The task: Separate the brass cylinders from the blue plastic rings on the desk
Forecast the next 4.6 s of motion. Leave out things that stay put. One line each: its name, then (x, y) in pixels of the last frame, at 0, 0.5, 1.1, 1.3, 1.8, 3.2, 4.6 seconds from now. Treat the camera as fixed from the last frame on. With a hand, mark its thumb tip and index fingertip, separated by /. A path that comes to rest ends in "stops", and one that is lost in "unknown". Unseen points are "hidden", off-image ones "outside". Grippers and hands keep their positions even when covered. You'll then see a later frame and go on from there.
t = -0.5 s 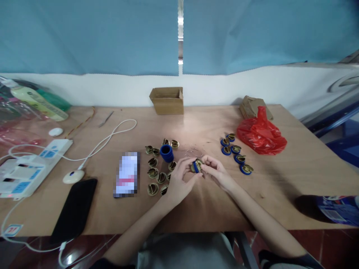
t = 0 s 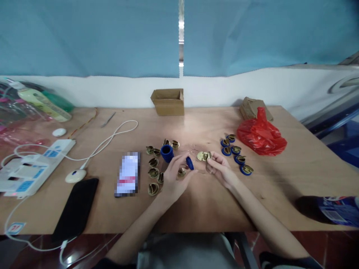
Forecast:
blue plastic ring: (190, 163) (165, 148) stops
brass cylinder: (204, 156) (199, 159) (197, 160) (197, 161) (195, 170) (193, 173) (197, 175)
left hand: (193, 168)/(187, 154) (169, 151)/(160, 138) (170, 152)/(165, 141) (186, 165)/(188, 156) (199, 175)/(199, 160) (197, 177)/(198, 167) (200, 181)/(201, 171)
right hand: (206, 160)/(210, 161) (201, 162)/(206, 162) (202, 160)/(202, 163) (201, 161)/(201, 164) (196, 170)/(201, 172) (207, 151)/(207, 157) (209, 152)/(208, 155)

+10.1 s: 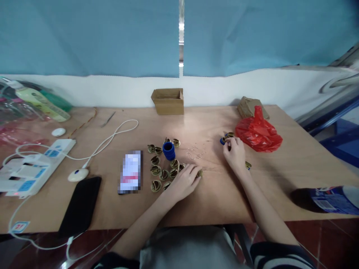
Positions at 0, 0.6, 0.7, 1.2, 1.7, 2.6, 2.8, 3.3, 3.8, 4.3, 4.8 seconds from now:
brass cylinder with blue ring: (228, 147) (227, 148) (226, 148) (214, 152) (200, 162) (191, 159) (192, 160) stops
left hand: (199, 176)/(203, 169) (193, 176)/(201, 170) (192, 177)/(202, 169) (194, 175)/(199, 174) (197, 171)/(199, 169) (192, 165)/(192, 158) (190, 164)/(192, 158) (192, 166)/(193, 161) stops
right hand: (227, 143)/(225, 142) (229, 146)/(226, 145) (229, 146)/(226, 144) (218, 147)/(215, 148) (202, 155)/(203, 155) (198, 163)/(200, 161) (194, 166)/(198, 161) (198, 162)/(198, 158) (199, 162)/(197, 158) (199, 163)/(198, 159) (198, 163)/(200, 160)

